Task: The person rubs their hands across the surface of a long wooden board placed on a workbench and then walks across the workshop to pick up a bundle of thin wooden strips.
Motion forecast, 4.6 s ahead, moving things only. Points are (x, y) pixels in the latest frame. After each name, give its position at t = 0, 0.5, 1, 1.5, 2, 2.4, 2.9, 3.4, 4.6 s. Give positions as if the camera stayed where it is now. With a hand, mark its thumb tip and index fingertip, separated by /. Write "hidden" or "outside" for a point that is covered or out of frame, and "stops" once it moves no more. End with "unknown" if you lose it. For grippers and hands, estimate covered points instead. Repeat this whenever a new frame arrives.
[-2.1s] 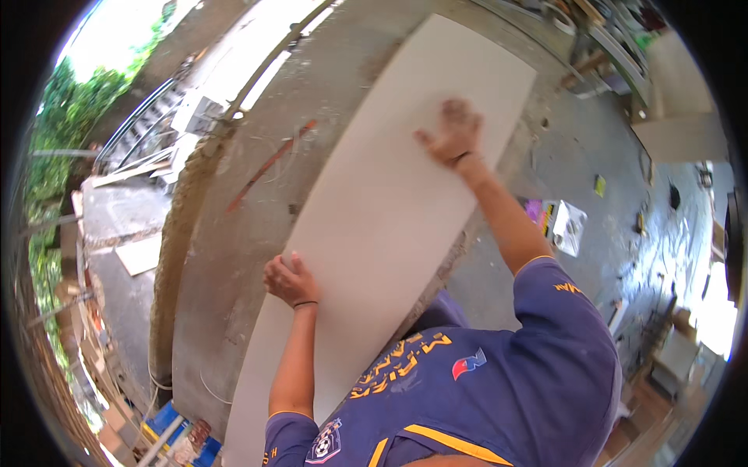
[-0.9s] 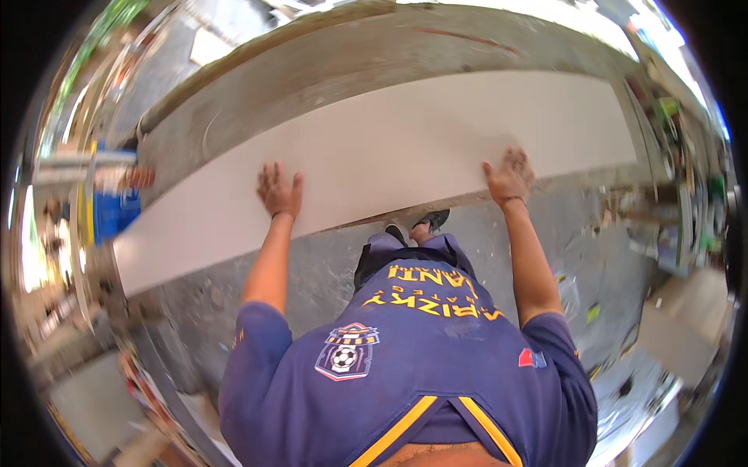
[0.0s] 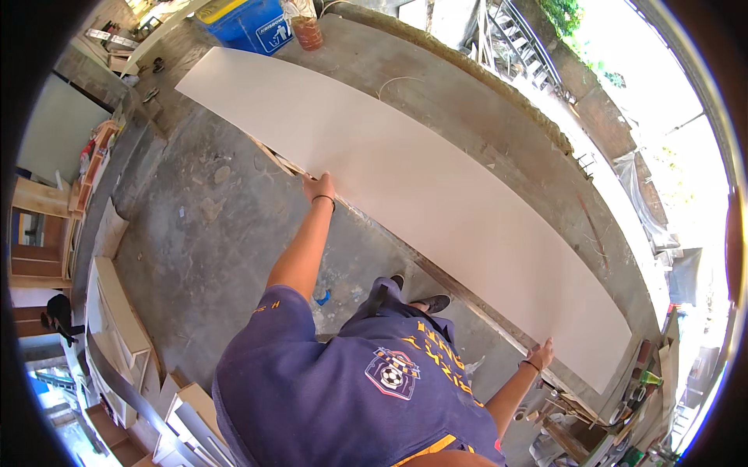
long pale laminated board: (427, 198) (487, 241) (510, 249) (506, 250) (483, 256) (482, 255) (462, 237) (441, 219) (423, 203)
left hand: (325, 171)/(313, 173) (322, 170)/(319, 173) (309, 162)/(311, 168) (309, 165)/(311, 169) (310, 180)/(312, 183) (315, 182)/(315, 185) (321, 187)/(319, 189) (327, 189)/(326, 188) (342, 192)/(321, 187)
right hand: (552, 338)/(547, 342) (543, 348)/(541, 347) (548, 340)/(541, 342) (545, 342)/(540, 346) (531, 360)/(527, 362) (535, 360)/(531, 362) (537, 362)/(534, 365) (539, 362)/(536, 366) (548, 365)/(544, 367)

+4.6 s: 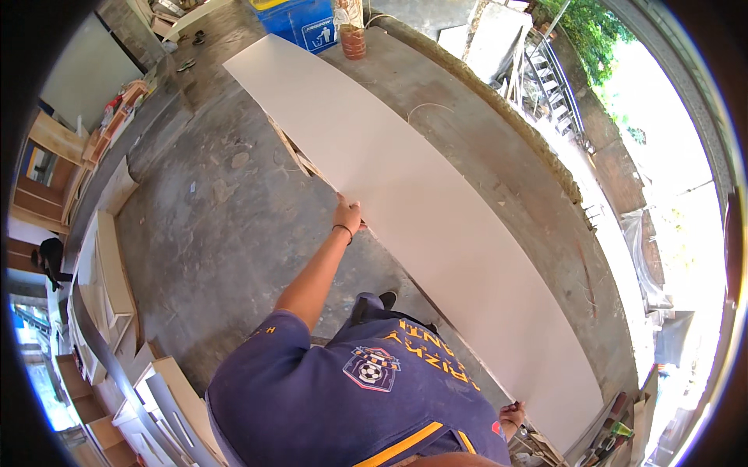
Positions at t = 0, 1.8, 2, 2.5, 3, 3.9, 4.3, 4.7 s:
long pale laminated board: (432, 228) (528, 337) (542, 363) (565, 409) (565, 409) (565, 409) hidden hidden
left hand: (359, 203)/(340, 194) (401, 233)/(403, 239) (455, 296)/(448, 300) (515, 368)/(534, 370) (518, 362)/(542, 361) (415, 409)/(424, 404) outside outside
right hand: (524, 403)/(520, 404) (496, 371)/(494, 367) (458, 392)/(454, 388) (298, 422)/(294, 417) (308, 360)/(305, 362) (298, 465)/(299, 459) (262, 456)/(262, 451) (267, 447)/(267, 442)

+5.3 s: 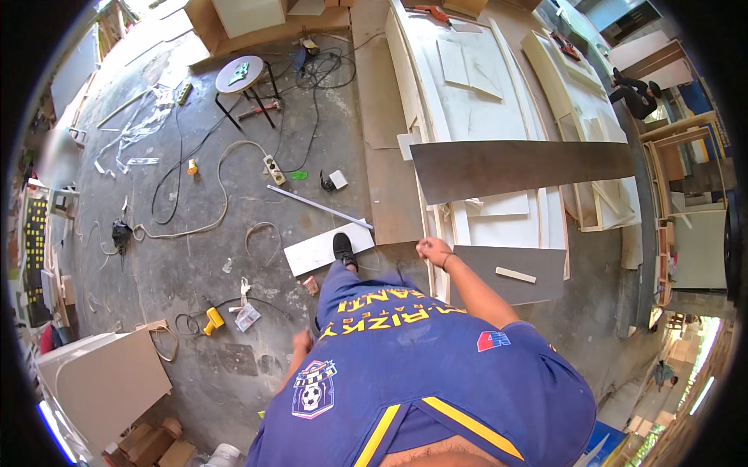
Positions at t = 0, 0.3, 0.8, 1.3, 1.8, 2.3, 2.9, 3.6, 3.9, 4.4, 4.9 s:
left hand: (310, 329)/(306, 331) (294, 191)/(296, 194) (308, 113)/(307, 121) (314, 123)/(309, 131) outside (320, 17)/(320, 21) outside outside outside outside outside
right hand: (418, 248)/(420, 248) (447, 286)/(448, 285) (436, 117)/(434, 122) (417, 34)/(416, 37) (436, 70)/(437, 73) outside outside outside outside outside outside

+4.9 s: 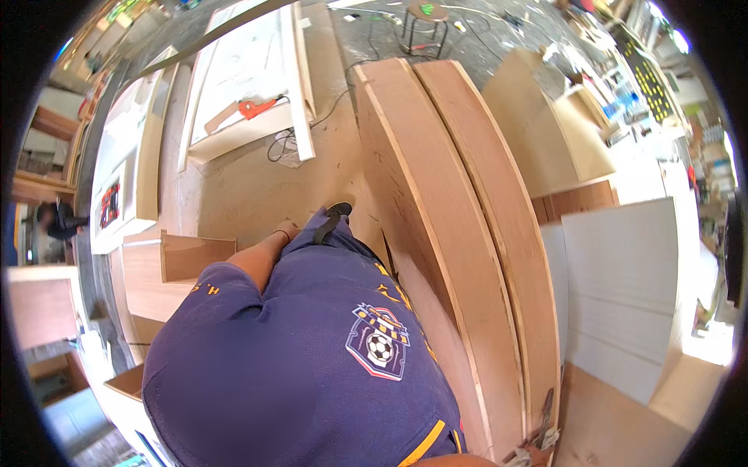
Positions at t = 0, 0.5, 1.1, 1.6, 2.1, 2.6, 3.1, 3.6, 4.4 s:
crumpled beige rag: (532, 451) (600, 362) outside (435, 56) (408, 40) outside outside outside outside
long metal file and green cutter bunch: (546, 420) (610, 295) (407, 11) (424, 53) (392, 37) outside outside outside hidden
left hand: (304, 232)/(297, 233) (287, 222)/(288, 224) (263, 193)/(267, 197) (244, 126)/(243, 133) (315, 60)/(316, 68) outside/(321, 0) outside outside outside
right hand: (541, 439)/(565, 431) (601, 346)/(620, 319) (431, 4)/outside (434, 67)/(447, 75) (401, 52)/(416, 63) outside/(326, 4) outside outside outside

